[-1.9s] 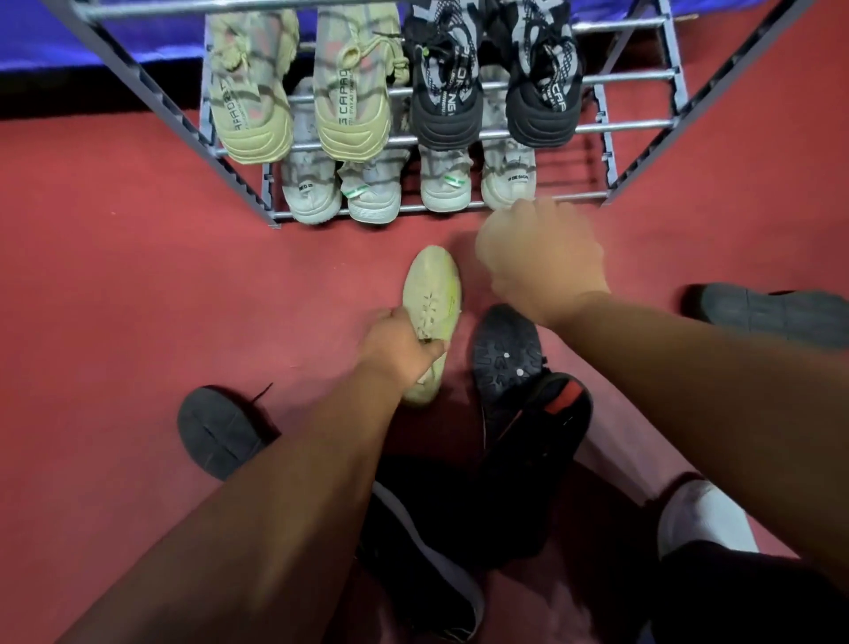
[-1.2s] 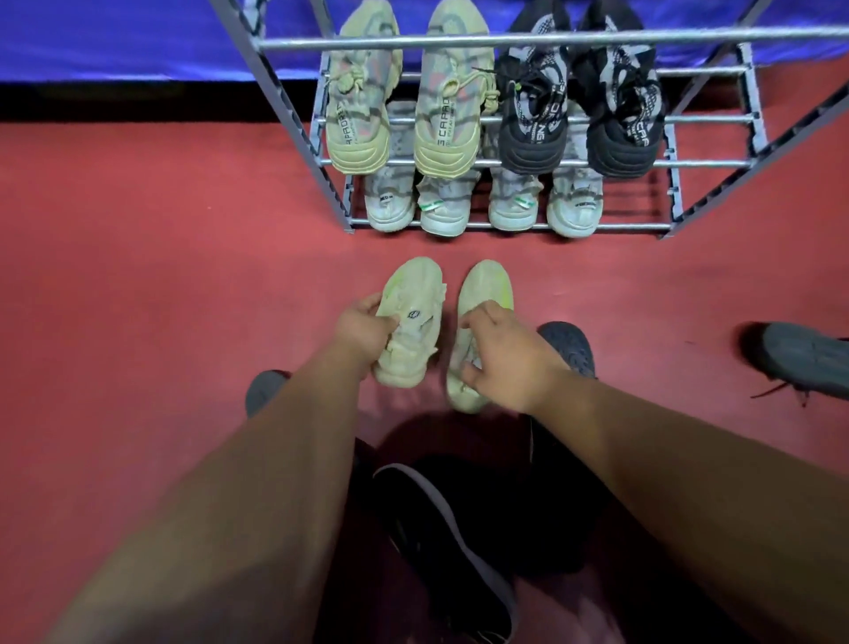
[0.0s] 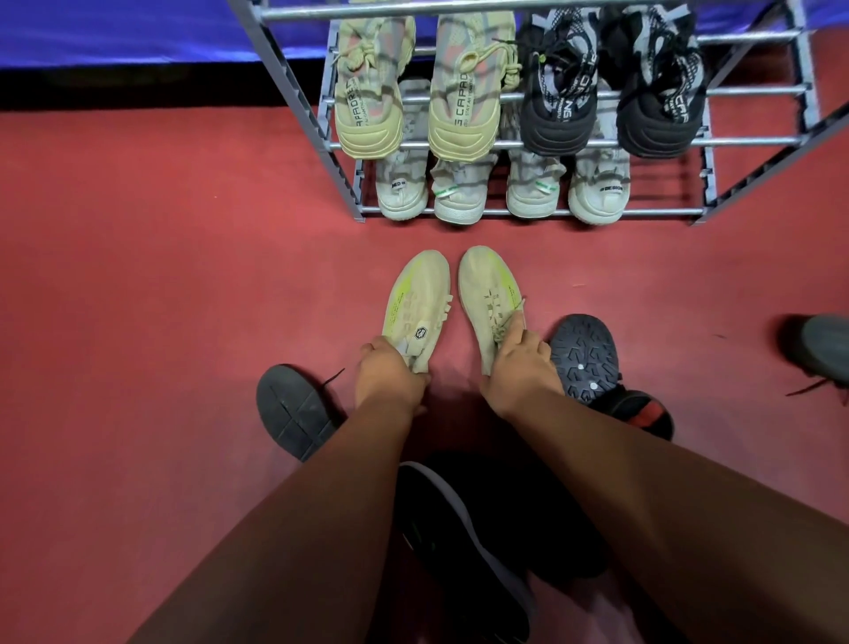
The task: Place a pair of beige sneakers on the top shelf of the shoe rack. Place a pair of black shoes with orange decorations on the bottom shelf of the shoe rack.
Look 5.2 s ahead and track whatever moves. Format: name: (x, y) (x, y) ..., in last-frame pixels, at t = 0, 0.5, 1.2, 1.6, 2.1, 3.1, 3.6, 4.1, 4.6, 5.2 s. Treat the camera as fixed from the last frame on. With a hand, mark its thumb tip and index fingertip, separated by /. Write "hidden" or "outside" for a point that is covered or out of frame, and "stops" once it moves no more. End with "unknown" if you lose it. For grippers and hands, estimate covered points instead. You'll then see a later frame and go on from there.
beige sneaker with round logo: (418, 309) (429, 315) (384, 151) outside outside outside outside hidden hidden hidden
beige sneaker: (491, 303) (519, 299) (638, 114) outside outside outside outside hidden hidden hidden
black shoe with green stripes: (464, 551) (464, 551) (464, 551) (464, 551) (464, 551) (464, 551) (464, 551) (464, 551) (450, 564) (459, 389)
black shoe with orange logo: (299, 413) (299, 413) (299, 413) (299, 413) (299, 413) (299, 413) (299, 413) (305, 426) (326, 367) (353, 359)
left hand: (427, 375)/(389, 350) (429, 354)/(408, 353) (322, 280)/(276, 249) outside outside (255, 30)/outside (340, 361)/(333, 373) (360, 454)/(350, 459) (371, 416)/(322, 404) (384, 433)/(334, 427)
right hand: (476, 372)/(525, 313) (511, 342)/(560, 311) (629, 257)/(751, 148) outside outside (487, 26)/outside (478, 347)/(481, 344) (482, 462)/(490, 463) (446, 519)/(460, 487) (504, 356)/(508, 345)

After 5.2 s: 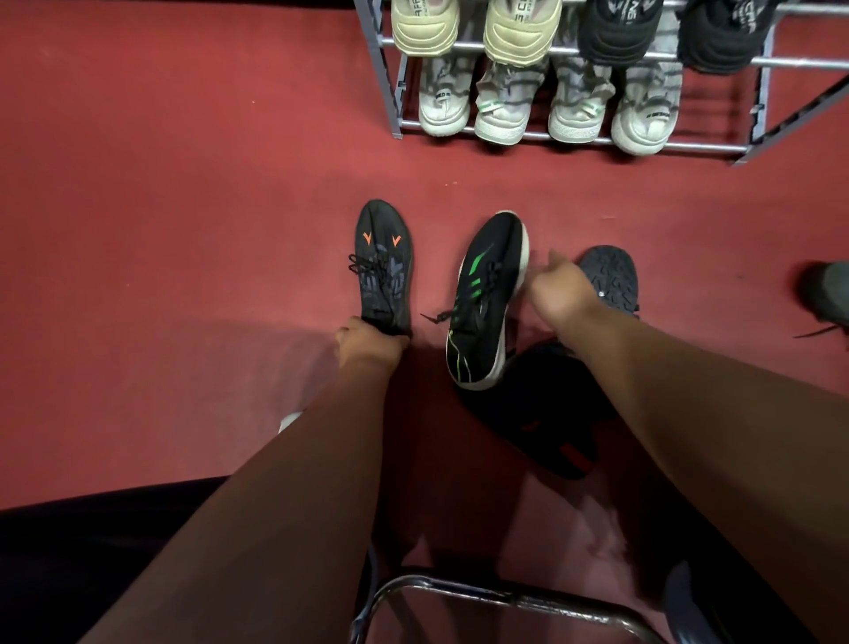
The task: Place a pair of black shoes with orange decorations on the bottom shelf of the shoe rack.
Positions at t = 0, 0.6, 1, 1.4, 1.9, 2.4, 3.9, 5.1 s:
black shoe with orange-red heel stripe: (550, 372) (565, 370) (586, 375) (623, 280) (588, 259) (584, 263) (581, 245) outside
black shoe with orange-red heel stripe: (533, 428) (533, 428) (533, 428) (533, 428) (546, 416) (539, 396) (461, 273) outside
black shoe with green stripes: (486, 299) (498, 283) (500, 295) (501, 258) (519, 232) stops
black shoe with orange logo: (383, 270) (400, 284) stops
left hand: (409, 339)/(362, 332) (525, 362)/(458, 295) (512, 355)/(459, 306) (493, 279)/(475, 267) (510, 364)/(444, 361) (473, 326)/(458, 314) (507, 326)/(430, 312) outside
right hand: (531, 272)/(534, 265) (572, 365)/(588, 339) (592, 374)/(618, 361) (626, 266)/(632, 299) (547, 312)/(616, 292) (581, 308)/(612, 298) (550, 327)/(615, 254) outside

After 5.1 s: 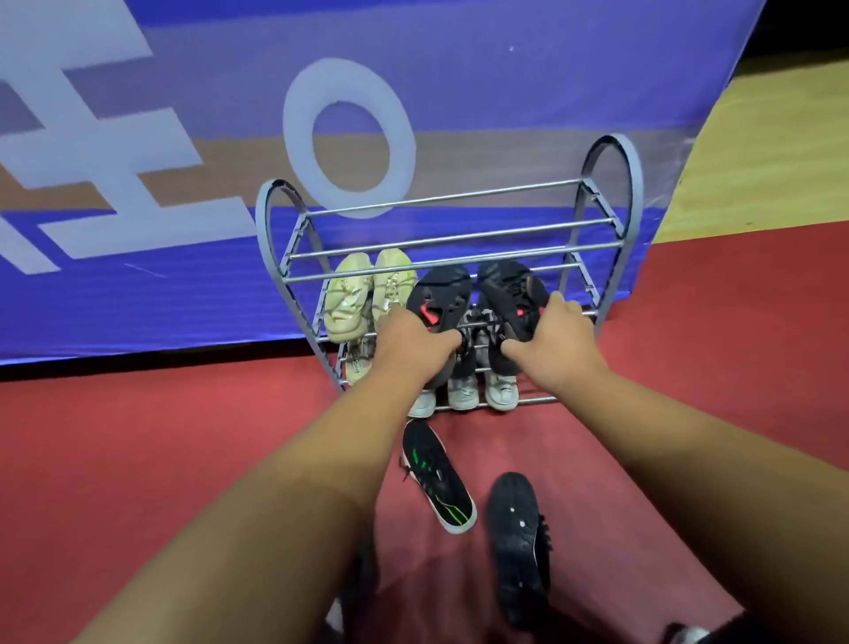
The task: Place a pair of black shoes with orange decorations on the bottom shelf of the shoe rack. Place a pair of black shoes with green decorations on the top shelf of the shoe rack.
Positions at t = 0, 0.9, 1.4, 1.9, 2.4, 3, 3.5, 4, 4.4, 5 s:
black shoe with orange-red heel stripe: (513, 303) (493, 281) (494, 279) (495, 282) (493, 270) stops
black shoe with orange-red heel stripe: (439, 305) (446, 280) (446, 282) (445, 285) (442, 296) stops
black shoe with green stripes: (517, 547) (517, 547) (517, 547) (517, 547) (517, 547) (517, 547) (512, 542) (500, 518) (491, 497) (495, 481)
black shoe with orange logo: (361, 571) (361, 571) (361, 571) (361, 571) (361, 571) (361, 571) (361, 571) (361, 571) (356, 508) (361, 504)
left hand: (455, 336)/(426, 338) (468, 303)/(428, 301) (469, 325)/(415, 285) (451, 335)/(431, 308) (398, 425)/(392, 436) (397, 533)/(388, 537) (461, 525)/(454, 539) (409, 529)/(402, 527) (367, 561)/(330, 551) (417, 512)/(395, 500)
right hand: (503, 346)/(540, 323) (483, 320)/(521, 280) (487, 317)/(522, 279) (503, 338)/(519, 303) (469, 400)/(485, 410) (501, 523)/(522, 513) (517, 556)/(522, 557) (485, 522)/(491, 512) (480, 566)/(511, 530) (497, 539)/(534, 498)

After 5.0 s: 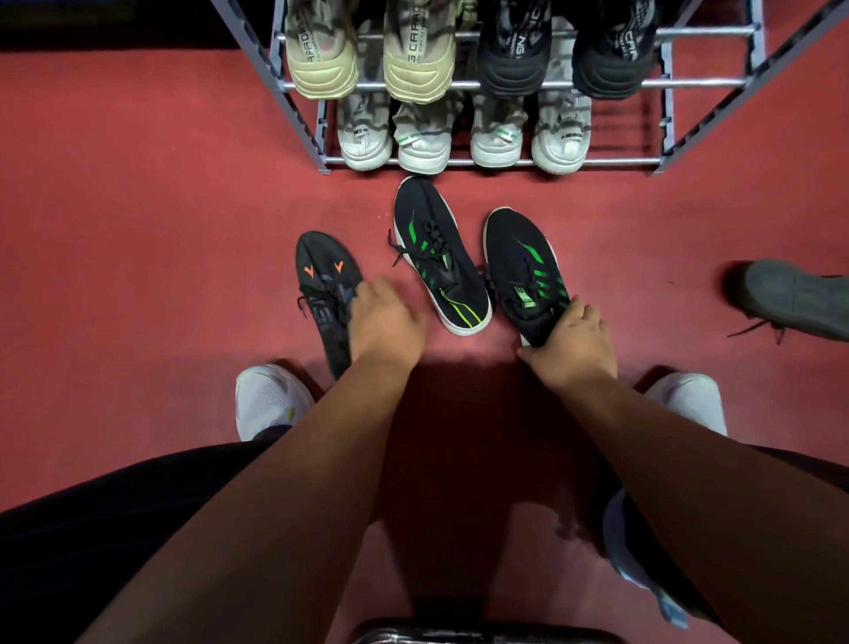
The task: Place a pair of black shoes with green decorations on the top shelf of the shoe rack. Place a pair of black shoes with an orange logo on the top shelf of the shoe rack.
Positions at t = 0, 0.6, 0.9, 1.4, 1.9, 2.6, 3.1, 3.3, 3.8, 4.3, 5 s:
black shoe with green stripes: (440, 255) (445, 247) (445, 247) (429, 259) hidden hidden outside outside hidden hidden hidden
black shoe with green stripes: (525, 276) (528, 272) (528, 267) (545, 241) hidden hidden outside outside hidden hidden hidden
left hand: (414, 310)/(383, 291) (481, 330)/(410, 280) (473, 317)/(405, 281) (436, 322)/(412, 305) unknown
right hand: (519, 349)/(579, 304) (534, 341)/(580, 299) (532, 332)/(573, 300) (548, 273)/(582, 275) unknown

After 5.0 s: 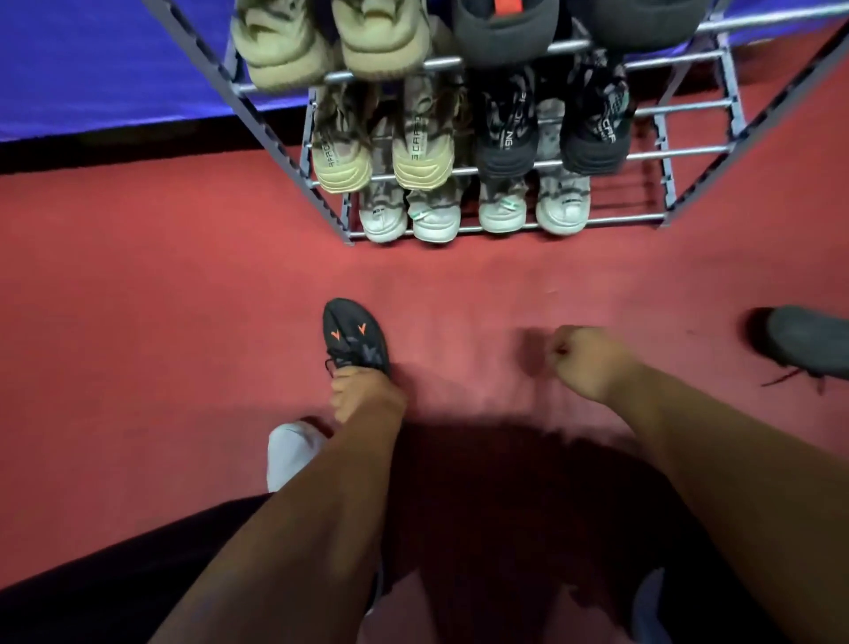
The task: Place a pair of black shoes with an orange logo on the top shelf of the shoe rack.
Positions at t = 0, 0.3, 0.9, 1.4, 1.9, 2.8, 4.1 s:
black shoe with orange logo: (356, 345) (497, 325) (621, 325) (619, 349) (623, 326) (617, 316) hidden
black shoe with orange logo: (805, 341) (805, 341) outside (678, 261) (499, 326) (495, 321) hidden
left hand: (395, 383)/(333, 376) (533, 379)/(477, 351) (613, 380)/(574, 338) (607, 271)/(604, 304) (468, 348)/(480, 334) (510, 388)/(451, 354) unknown
right hand: (554, 356)/(550, 357) (633, 349)/(634, 349) (791, 367)/(801, 295) (664, 305)/(725, 256) (567, 372)/(588, 345) (570, 364)/(652, 327) unknown

